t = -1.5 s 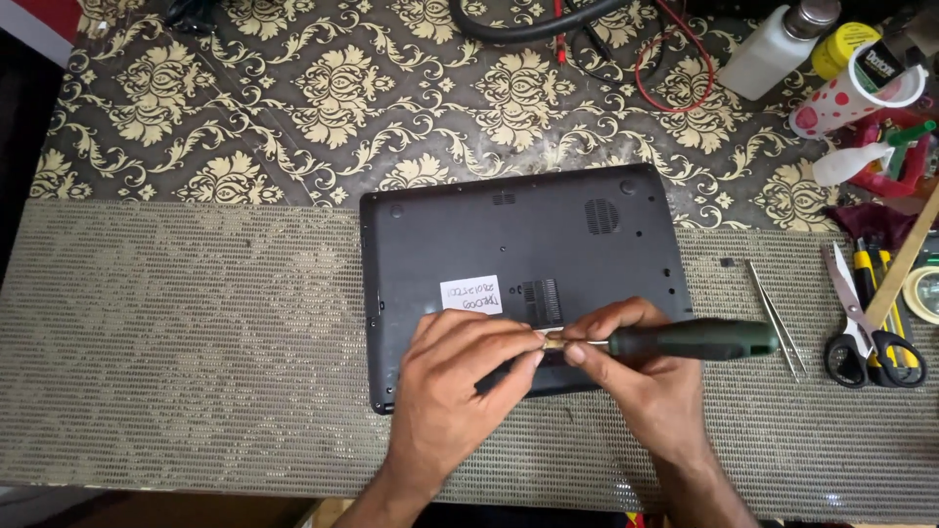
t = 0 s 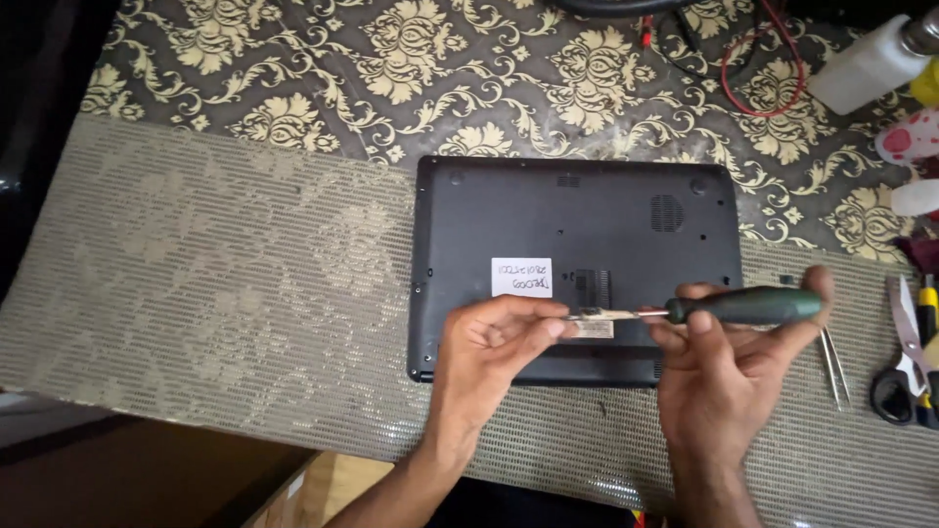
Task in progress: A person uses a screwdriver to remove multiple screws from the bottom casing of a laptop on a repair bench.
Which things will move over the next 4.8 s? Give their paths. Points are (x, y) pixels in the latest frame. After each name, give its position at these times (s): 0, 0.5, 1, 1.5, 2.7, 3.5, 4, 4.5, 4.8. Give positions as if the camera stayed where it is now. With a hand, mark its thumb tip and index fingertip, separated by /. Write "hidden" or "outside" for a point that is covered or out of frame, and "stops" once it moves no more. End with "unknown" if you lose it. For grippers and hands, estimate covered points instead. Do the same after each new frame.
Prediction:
green-handled screwdriver: (695, 309) (729, 307) (701, 303) (505, 312) (442, 389) (436, 393) (419, 400) (435, 388) (437, 391)
left hand: (560, 334)/(562, 311) (504, 318)/(497, 263) (419, 299)/(410, 267) (412, 308)/(402, 272) (391, 495)/(415, 456) unknown
right hand: (696, 314)/(818, 273) (727, 305)/(895, 257) (698, 303)/(867, 244) (496, 339)/(561, 270) (409, 446)/(421, 357) (421, 425)/(401, 366) (408, 422)/(394, 380) (394, 444)/(426, 371) (405, 425)/(393, 398)

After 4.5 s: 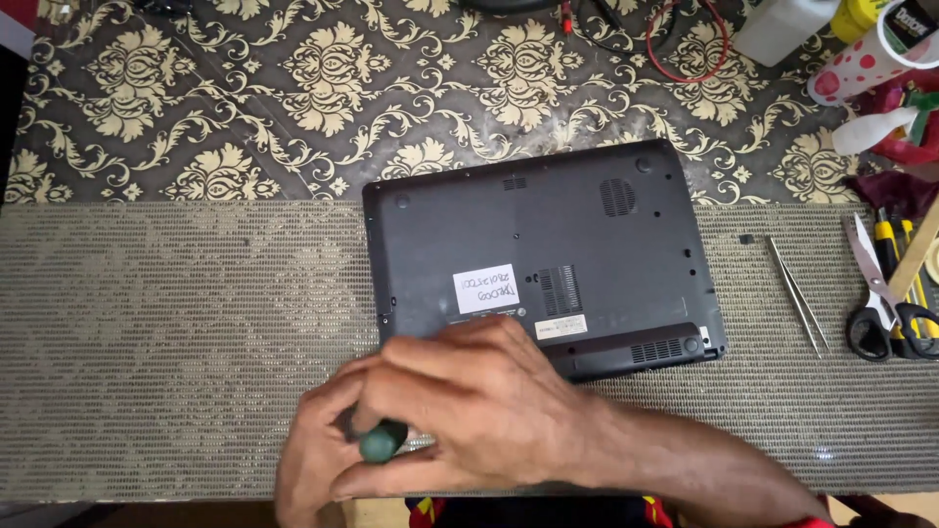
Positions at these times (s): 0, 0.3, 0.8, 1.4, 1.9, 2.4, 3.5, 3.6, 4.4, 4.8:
green-handled screwdriver: (381, 439) (386, 440) (392, 442) (376, 480) (451, 391) (600, 289) (582, 296) (573, 309) (610, 323) (596, 326)
left hand: (403, 423)/(416, 391) (397, 427)/(418, 391) (419, 422)/(415, 383) (403, 407)/(398, 407) (427, 393)/(411, 365) (468, 371)/(462, 354) (493, 365)/(482, 343) (486, 349)/(480, 347) (469, 384)/(465, 368) (483, 388)/(476, 368)
right hand: (343, 509)/(370, 423) (353, 485)/(337, 460) (352, 516)/(392, 419) (354, 527)/(336, 478) (426, 408)/(441, 380) (604, 302)/(670, 209) (583, 322)/(655, 220) (572, 331)/(651, 249) (613, 338)/(708, 253) (600, 340)/(677, 274)

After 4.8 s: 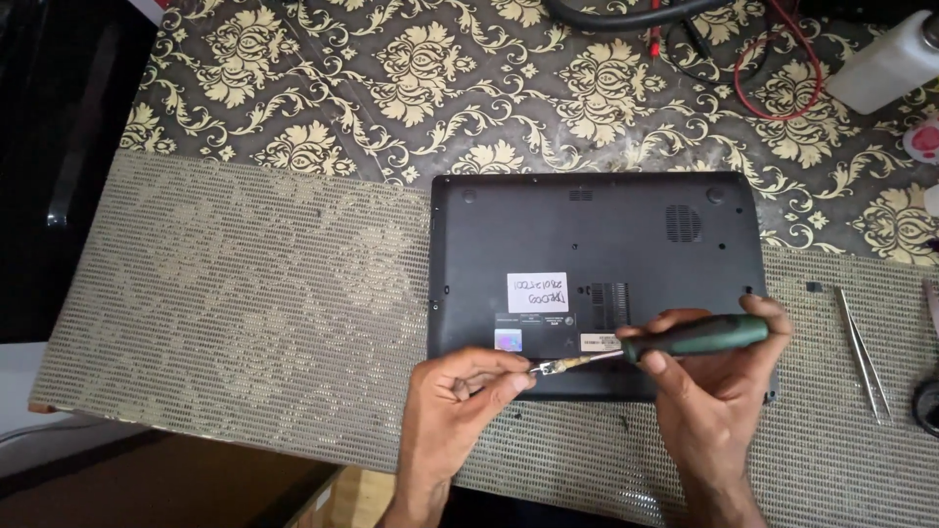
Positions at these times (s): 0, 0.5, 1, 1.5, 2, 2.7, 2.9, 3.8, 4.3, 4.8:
green-handled screwdriver: (650, 346) (627, 340) (618, 323) (491, 360) (476, 254) (423, 295) (417, 301) (407, 300) (417, 299) (418, 305)
left hand: (528, 388)/(524, 367) (507, 381)/(502, 363) (472, 365)/(466, 333) (428, 367)/(423, 336) (434, 343)/(422, 305) (434, 313)/(423, 304) (433, 319)/(422, 317) (443, 341)/(431, 282) (443, 346)/(424, 296) (439, 344)/(423, 282)
right hand: (653, 361)/(743, 308) (623, 351)/(709, 305) (615, 328)/(717, 255) (481, 389)/(515, 311) (457, 278)/(493, 190) (377, 328)/(408, 263) (401, 330)/(376, 286) (421, 318)/(432, 304) (427, 319)/(414, 295) (424, 322)/(426, 302)

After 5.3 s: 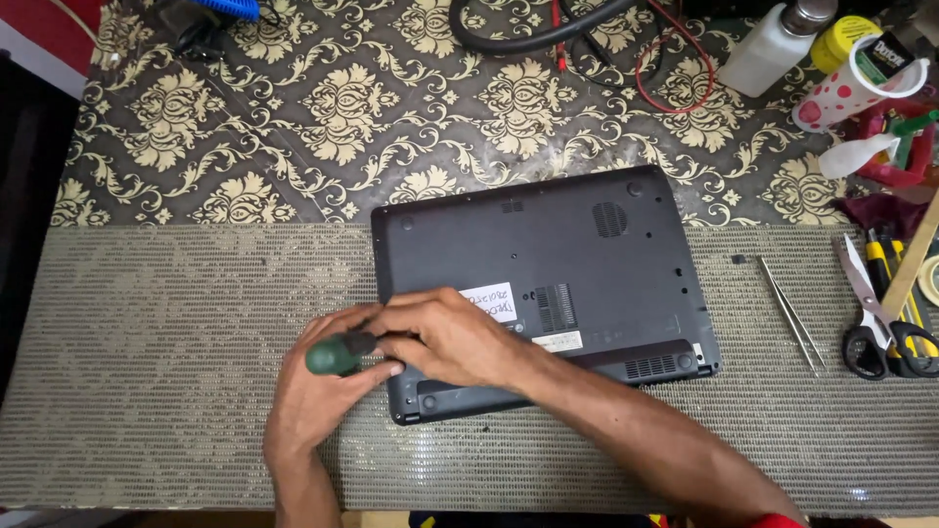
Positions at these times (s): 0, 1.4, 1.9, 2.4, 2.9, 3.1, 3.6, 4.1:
green-handled screwdriver: (355, 348) (360, 331) (355, 337) (354, 330) (368, 328) (359, 358) (352, 332) (567, 242)
left hand: (398, 369)/(375, 310) (398, 372)/(377, 321) (395, 371)/(375, 317) (398, 375)/(374, 327) (398, 375)/(373, 319) (399, 374)/(372, 322) (397, 375)/(373, 327) (404, 342)/(399, 312)
right hand: (376, 350)/(367, 342) (371, 349)/(368, 334) (368, 352)/(378, 339) (373, 349)/(378, 340) (379, 348)/(384, 336) (376, 363)/(360, 350) (364, 356)/(374, 345) (528, 265)/(529, 212)

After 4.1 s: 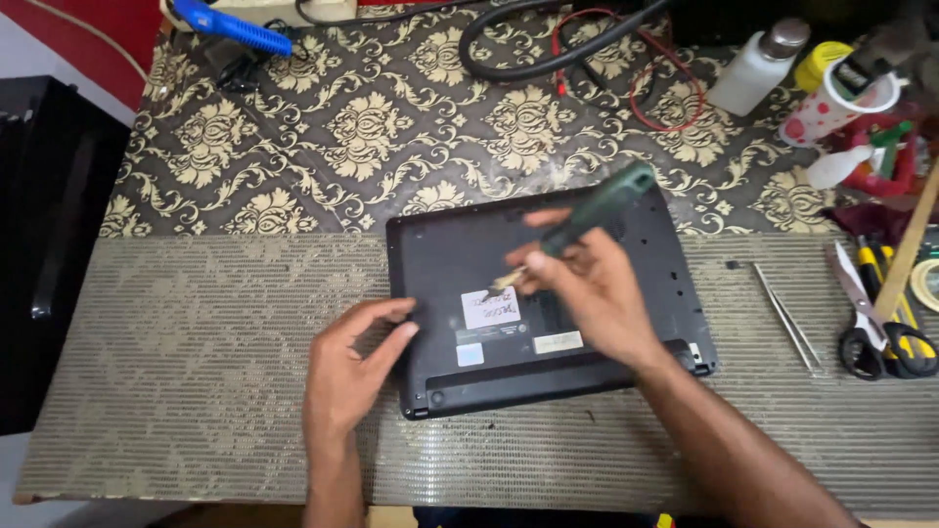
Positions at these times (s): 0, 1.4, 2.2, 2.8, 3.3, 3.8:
green-handled screwdriver: (563, 238) (672, 367) (659, 371) (659, 357) (669, 321) (744, 200)
left hand: (415, 334)/(410, 306) (528, 408)/(525, 398) (566, 421)/(554, 394) (571, 412)/(560, 388) (568, 410)/(539, 355) (447, 413)/(400, 365)
right hand: (528, 258)/(529, 212) (632, 380)/(642, 349) (632, 376)/(640, 351) (626, 364)/(636, 338) (650, 326)/(654, 301) (723, 206)/(731, 191)

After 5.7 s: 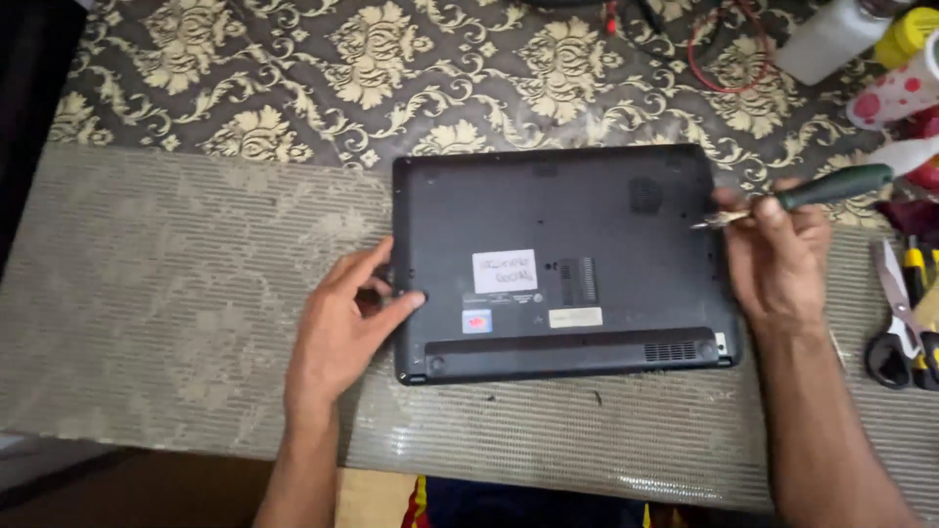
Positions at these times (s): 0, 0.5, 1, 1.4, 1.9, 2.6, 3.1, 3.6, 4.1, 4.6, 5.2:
green-handled screwdriver: (789, 198) (778, 217) (777, 213) (833, 212) (839, 213) (872, 213) (872, 211) (896, 217) (879, 217) (822, 204) (792, 175)
black laptop: (560, 261) (547, 264) (550, 262) (546, 255) (544, 257) (545, 254) (547, 252) (541, 252) (542, 255) (545, 261) (524, 274)
left hand: (414, 301)/(388, 238) (398, 302)/(373, 236) (418, 244)/(374, 194) (371, 252)/(342, 191) (360, 260)/(338, 190) (351, 257)/(337, 189) (351, 255)/(337, 186) (337, 264)/(321, 187) (342, 262)/(326, 187) (368, 256)/(348, 193) (400, 249)/(371, 204)
right hand: (761, 205)/(776, 185) (750, 218)/(766, 203) (750, 217)/(767, 201) (803, 214)/(817, 197) (817, 216)/(837, 208) (851, 224)/(862, 199) (839, 221)/(858, 197) (860, 234)/(880, 208) (846, 230)/(862, 205) (789, 213)/(800, 199) (743, 174)/(757, 161)

